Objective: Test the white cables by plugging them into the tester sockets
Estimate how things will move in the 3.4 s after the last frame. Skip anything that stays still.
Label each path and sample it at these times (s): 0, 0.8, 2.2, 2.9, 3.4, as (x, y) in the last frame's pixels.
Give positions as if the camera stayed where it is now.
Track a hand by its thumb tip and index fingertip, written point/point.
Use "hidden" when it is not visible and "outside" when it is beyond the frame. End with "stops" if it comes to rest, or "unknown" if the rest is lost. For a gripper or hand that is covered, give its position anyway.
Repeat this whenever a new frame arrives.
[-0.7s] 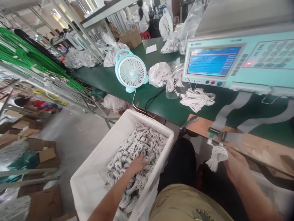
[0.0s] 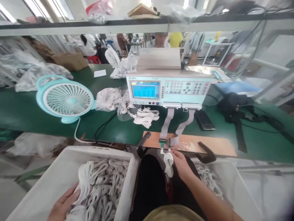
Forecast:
coiled white cable: (169, 164) (181, 183) hidden hidden hidden
coiled white cable: hidden (169, 169) (169, 186) (171, 167) (172, 166)
coiled white cable: hidden (159, 200) (167, 209) (171, 187) (165, 185)
right hand: (169, 151)/(167, 156) (180, 166)/(183, 174) (172, 182)/(173, 184) (170, 154)/(170, 159) (170, 151)/(169, 157)

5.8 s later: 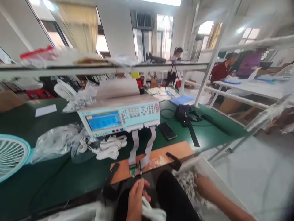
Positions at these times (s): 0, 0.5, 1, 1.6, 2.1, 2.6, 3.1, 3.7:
coiled white cable: (153, 212) (156, 190) (148, 207) (142, 190) (142, 191) (142, 191) (142, 190) (141, 193)
left hand: (145, 179)/(149, 186) (148, 192)/(151, 186) (148, 199)/(149, 203) (138, 182)/(140, 187) (136, 182)/(137, 191) (134, 179)/(137, 186) (96, 212)/(105, 205) outside
right hand: (192, 186)/(193, 186) (162, 184)/(159, 189) (151, 200)/(148, 191) (143, 179)/(144, 183) (140, 178)/(143, 182) (139, 176)/(142, 181) (139, 179)/(142, 180) (137, 181)/(141, 179)

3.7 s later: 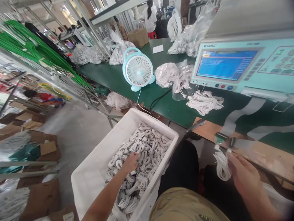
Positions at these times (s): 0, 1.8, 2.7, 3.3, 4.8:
coiled white cable: (222, 165) (229, 167) hidden hidden hidden
coiled white cable: hidden hidden (255, 196) (227, 177) (227, 166)
coiled white cable: hidden (205, 169) (232, 187) (212, 178) (214, 165)
left hand: (137, 165)/(140, 156) (229, 151)/(225, 153) outside (232, 169)/(228, 167) (224, 150)/(224, 153)
right hand: (226, 155)/(227, 155) (239, 156)/(233, 160) (269, 195)/(247, 185) (235, 172)/(229, 170) (238, 154)/(232, 159)

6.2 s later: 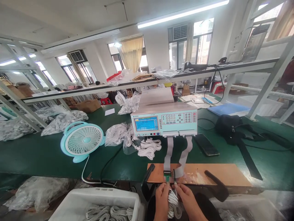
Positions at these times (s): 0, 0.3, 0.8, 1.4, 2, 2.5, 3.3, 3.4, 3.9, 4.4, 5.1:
coiled white cable: (174, 198) (179, 207) hidden hidden hidden hidden hidden hidden hidden hidden hidden
coiled white cable: (170, 211) (175, 218) (188, 219) (196, 220) (176, 208) (177, 203) (177, 203) (177, 203) (172, 203) stops
left hand: (170, 182)/(170, 192) (173, 187)/(175, 196) (186, 211)/outside (183, 215)/(186, 207) (175, 198)/(174, 203) (173, 192)/(174, 196) (169, 186)/(170, 196) (169, 186)/(170, 195) (169, 185)/(173, 194) outside outside
right hand: (174, 185)/(174, 190) (176, 189)/(179, 197) (205, 220)/outside (192, 214)/(185, 212) (180, 201)/(179, 206) (178, 190)/(178, 195) (176, 187)/(177, 193) (176, 187)/(178, 194) (175, 189)/(175, 191) (171, 193)/(172, 188) (170, 193)/(172, 187)

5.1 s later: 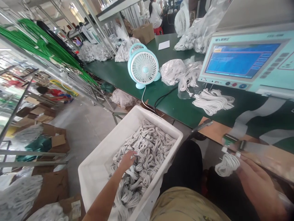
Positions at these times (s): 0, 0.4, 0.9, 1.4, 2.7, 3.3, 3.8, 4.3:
coiled white cable: (227, 165) (228, 166) (234, 168) (238, 186) hidden hidden hidden hidden
coiled white cable: hidden (137, 159) (214, 163) hidden (235, 185) (237, 173) (241, 174) (235, 167)
coiled white cable: hidden hidden (195, 175) (218, 192) (212, 188) (220, 182) (211, 172) (217, 173)
left hand: (134, 159)/(137, 156) (138, 158)/(140, 155) (220, 155)/(216, 159) (238, 168)/(235, 170) (237, 180)/(234, 178) (235, 160)/(229, 162) (235, 159)/(229, 165) (232, 153)/(227, 159)
right hand: (234, 160)/(235, 155) (235, 158)/(234, 154) (246, 158)/(240, 164) (253, 176)/(253, 184) (243, 177)/(240, 178) (246, 161)/(239, 165) (251, 158)/(243, 162) (250, 158)/(242, 164)

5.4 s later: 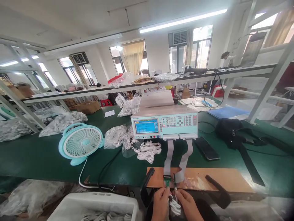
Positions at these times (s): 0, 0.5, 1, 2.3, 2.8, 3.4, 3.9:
coiled white cable: hidden hidden (191, 205) hidden hidden (182, 212) (177, 207)
right hand: (175, 190)/(174, 196) (192, 208)/(197, 216) (205, 216)/(197, 216) unknown

